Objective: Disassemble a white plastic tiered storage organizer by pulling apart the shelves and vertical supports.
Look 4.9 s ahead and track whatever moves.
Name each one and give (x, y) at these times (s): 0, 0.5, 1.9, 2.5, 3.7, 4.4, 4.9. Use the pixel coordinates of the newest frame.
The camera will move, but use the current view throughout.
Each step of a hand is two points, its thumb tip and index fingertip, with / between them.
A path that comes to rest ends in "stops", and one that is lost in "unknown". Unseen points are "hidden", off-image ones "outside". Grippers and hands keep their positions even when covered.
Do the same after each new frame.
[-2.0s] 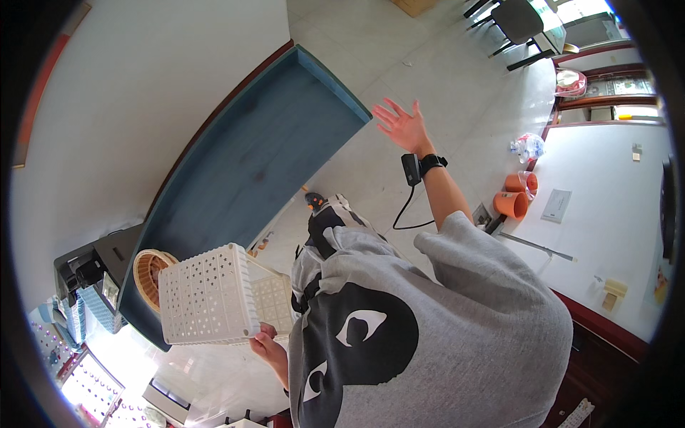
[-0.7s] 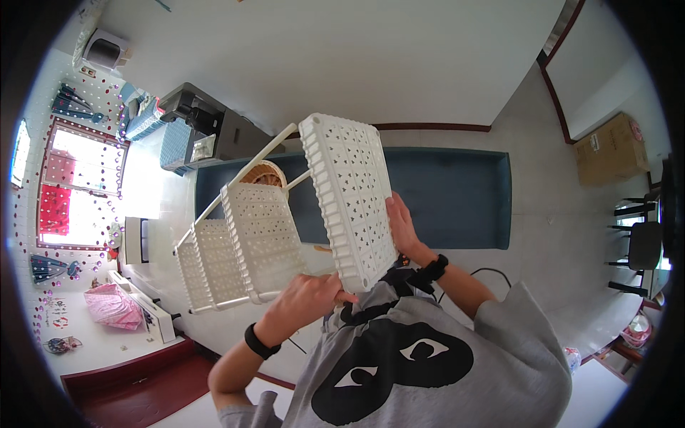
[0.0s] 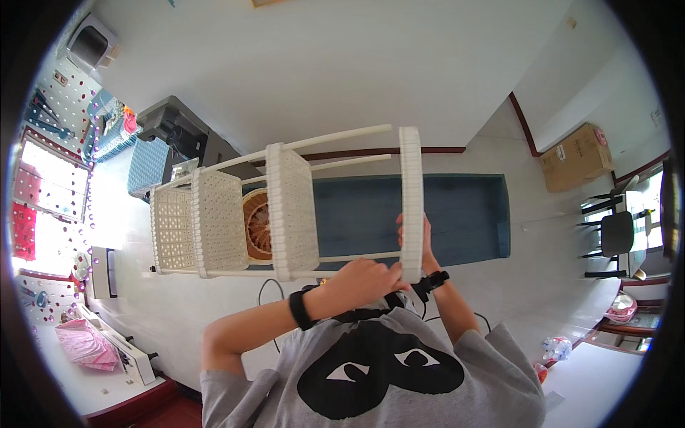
white plastic tiered rack: (268, 212) (275, 213) (258, 213) (243, 222) (254, 214) (241, 220) (242, 219)
white perforated shelf tray: (411, 203) (404, 204) (445, 229) stops
white plastic support rod: (337, 274) (344, 277) (356, 265) (348, 274) (428, 221) stops
white plastic support rod: (359, 257) (350, 258) (366, 250) (364, 260) (345, 256) (356, 266) (435, 239)
white plastic support rod: (337, 135) (354, 152) (349, 144) (347, 152) stops
white plastic support rod: (351, 162) (351, 174) (356, 171) (344, 179) (351, 174) (345, 180) (347, 179)
left hand: (406, 289)/(386, 271) (401, 277)/(398, 270) (297, 265)/(288, 235) (298, 280)/(298, 242) (293, 272)/(278, 238) (279, 273)/(266, 266) (283, 277)/(273, 262)
right hand: (417, 211)/(404, 212) (408, 249)/(424, 222) (456, 258)/(466, 253) (317, 279)/(330, 269) (360, 263)/(357, 244) (319, 275)/(324, 266) (401, 246)/(407, 242)

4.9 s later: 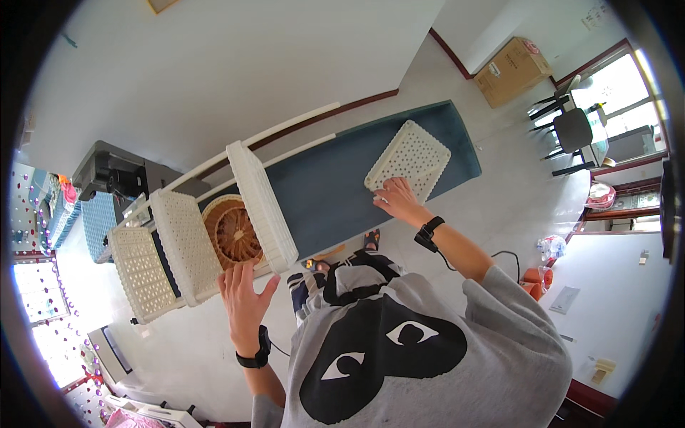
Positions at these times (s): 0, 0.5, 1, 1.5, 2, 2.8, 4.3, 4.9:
white plastic tiered rack: (209, 233) (204, 233) (192, 248) (188, 262) (170, 250) (174, 237) (184, 244) (166, 244)
white perforated shelf tray: (262, 207) (262, 202) (259, 213) (263, 219) (261, 188) (251, 185) (255, 197) (246, 201)
white plastic support rod: (291, 121) (290, 122) (288, 125) (316, 126) (340, 186) (330, 203) (421, 158) (435, 170)
white plastic support rod: (300, 149) (298, 148) (283, 157) (283, 109) (302, 84) (295, 100) (300, 121) (305, 117)
left hand: (274, 275)/(257, 263) (287, 254)/(265, 269) (293, 276)/(267, 286) (329, 297)/(302, 301) (306, 250)/(290, 249) (274, 252)/(261, 244) (272, 246)/(258, 219) (240, 265)/(209, 222)
right hand: (374, 199)/(377, 193) (341, 161)/(342, 151) (260, 139)/(275, 134) (281, 148)/(293, 130) (313, 205)/(320, 184) (310, 212)/(304, 198) (394, 190)/(387, 182) (235, 168)/(262, 150)

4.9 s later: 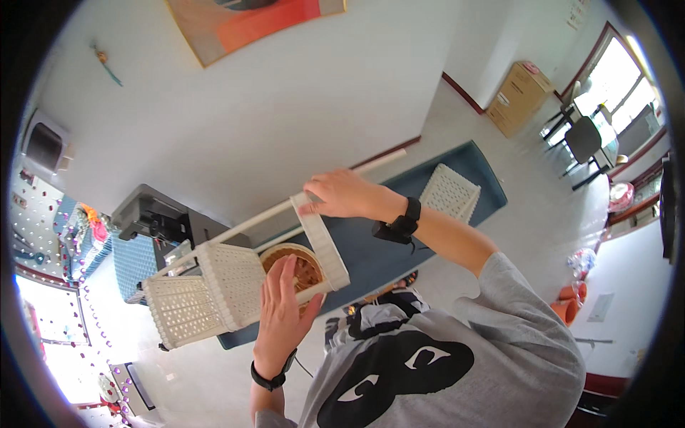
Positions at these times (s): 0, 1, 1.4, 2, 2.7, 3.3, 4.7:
white plastic tiered rack: (241, 280) (238, 285) (244, 290) (256, 293) (265, 288) (246, 290) (252, 290)
white perforated shelf tray: (320, 242) (337, 270) (342, 278) (347, 291) (337, 281) (346, 264) (352, 268)
white plastic support rod: (362, 169) (389, 207) (356, 220) (407, 249) (447, 211) hidden hidden
left hand: (314, 299)/(287, 260) (307, 268)/(285, 232) (322, 242)/(306, 237) (333, 252)/(315, 248) (229, 316)/(217, 284) (316, 332)/(307, 308) (325, 338)/(306, 302)
right hand: (304, 214)/(323, 199) (324, 226)/(346, 225) (325, 235)/(348, 241) (366, 260)/(390, 260) (434, 226)/(426, 219) (340, 313)/(332, 296) (318, 218)/(327, 230)

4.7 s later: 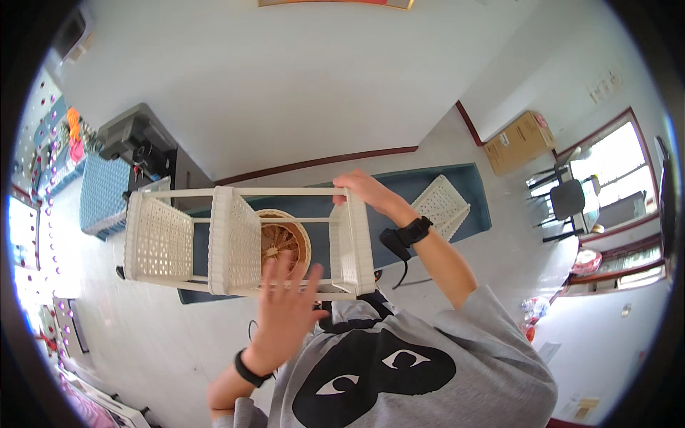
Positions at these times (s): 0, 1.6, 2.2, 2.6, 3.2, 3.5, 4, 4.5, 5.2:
white plastic tiered rack: (241, 241) (305, 187) (307, 187) (304, 199) (325, 214) (323, 227) (317, 219) (346, 187) (332, 227)
white perforated shelf tray: (352, 242) (392, 193) (395, 195) (389, 207) (393, 223) (393, 222) (400, 217) (419, 184) (436, 206)
round wicker basket: (278, 245) (248, 260) (198, 260) (204, 273) stops
left hand: (311, 309)/(303, 264) (237, 282)/(238, 278) (203, 286)/(209, 287) (289, 290)/(283, 281) (378, 293)/(372, 280) (386, 290)/(374, 285) (390, 289)/(373, 282) (413, 204)/(401, 168) (442, 250)/(423, 249)
right hand: (334, 183)/(337, 198) (366, 230)/(377, 228) (373, 249)/(384, 246) (373, 263)/(378, 260) (382, 241)/(402, 211) (384, 242)/(403, 210) (394, 230)/(408, 197) (409, 233)/(433, 199) (442, 237)/(435, 232)

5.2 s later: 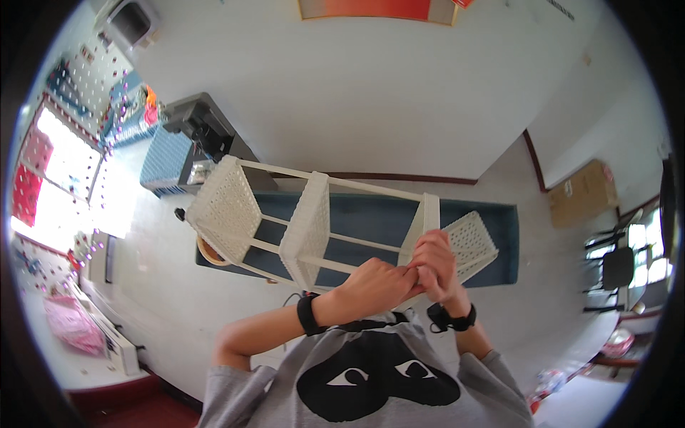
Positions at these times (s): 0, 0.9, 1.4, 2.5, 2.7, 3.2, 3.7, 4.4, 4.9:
white plastic tiered rack: (307, 230) (316, 230) (309, 233) (340, 214) (331, 216) (313, 218) (309, 221) (302, 218) (297, 219)
white perforated shelf tray: (422, 238) (420, 260) (418, 266) (416, 214) (415, 219) (414, 231) (482, 246) (396, 254) (373, 255)
left hand: (419, 287)/(400, 279) (420, 317)/(392, 305) (416, 315)/(395, 310) (388, 290)/(392, 276) (393, 290)/(393, 279) (396, 298)/(376, 287) (383, 308)/(374, 299) (335, 301)/(333, 292) (327, 305)/(324, 297)
right hand: (419, 273)/(414, 265) (435, 251)/(428, 230) (418, 226)/(421, 232) (396, 284)/(410, 245) (394, 283)/(394, 257) (415, 266)/(425, 269) (483, 253)/(481, 262) (387, 292)/(398, 295) (407, 264)/(409, 259)

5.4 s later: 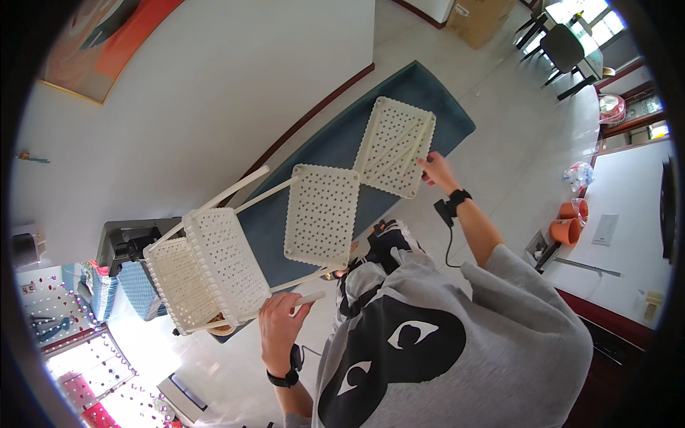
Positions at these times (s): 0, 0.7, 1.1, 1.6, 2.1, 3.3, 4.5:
white plastic tiered rack: (222, 267) (205, 273) (202, 285) (198, 295) (202, 292) (209, 252) (212, 258)
white perforated shelf tray: (395, 147) (372, 186) (319, 238) (319, 230) (327, 219) (400, 143) (392, 145)
white perforated shelf tray: (321, 215) (321, 215) hidden hidden hidden (368, 177) (389, 152)
white plastic support rod: (378, 142) (358, 173) (307, 219) (308, 211) (313, 205) hidden hidden
white plastic support rod: (397, 149) (375, 183) (330, 227) (327, 220) (334, 215) (402, 148) (395, 151)
white plastic support rod: (417, 143) (401, 162) (353, 207) (337, 198) (347, 194) (387, 124) (377, 128)
left hand: (307, 302)/(299, 297) (280, 295)/(274, 289) (281, 315)/(277, 308) (283, 325)/(280, 317) (281, 325)/(278, 319) (295, 271)/(290, 264) (305, 278)/(301, 270)
right hand: (419, 160)/(425, 158) (414, 192)/(413, 189) (361, 232)/(361, 229) (358, 221)/(362, 218) (362, 215)/(371, 210) (425, 161)/(433, 153) (414, 162)/(425, 152)

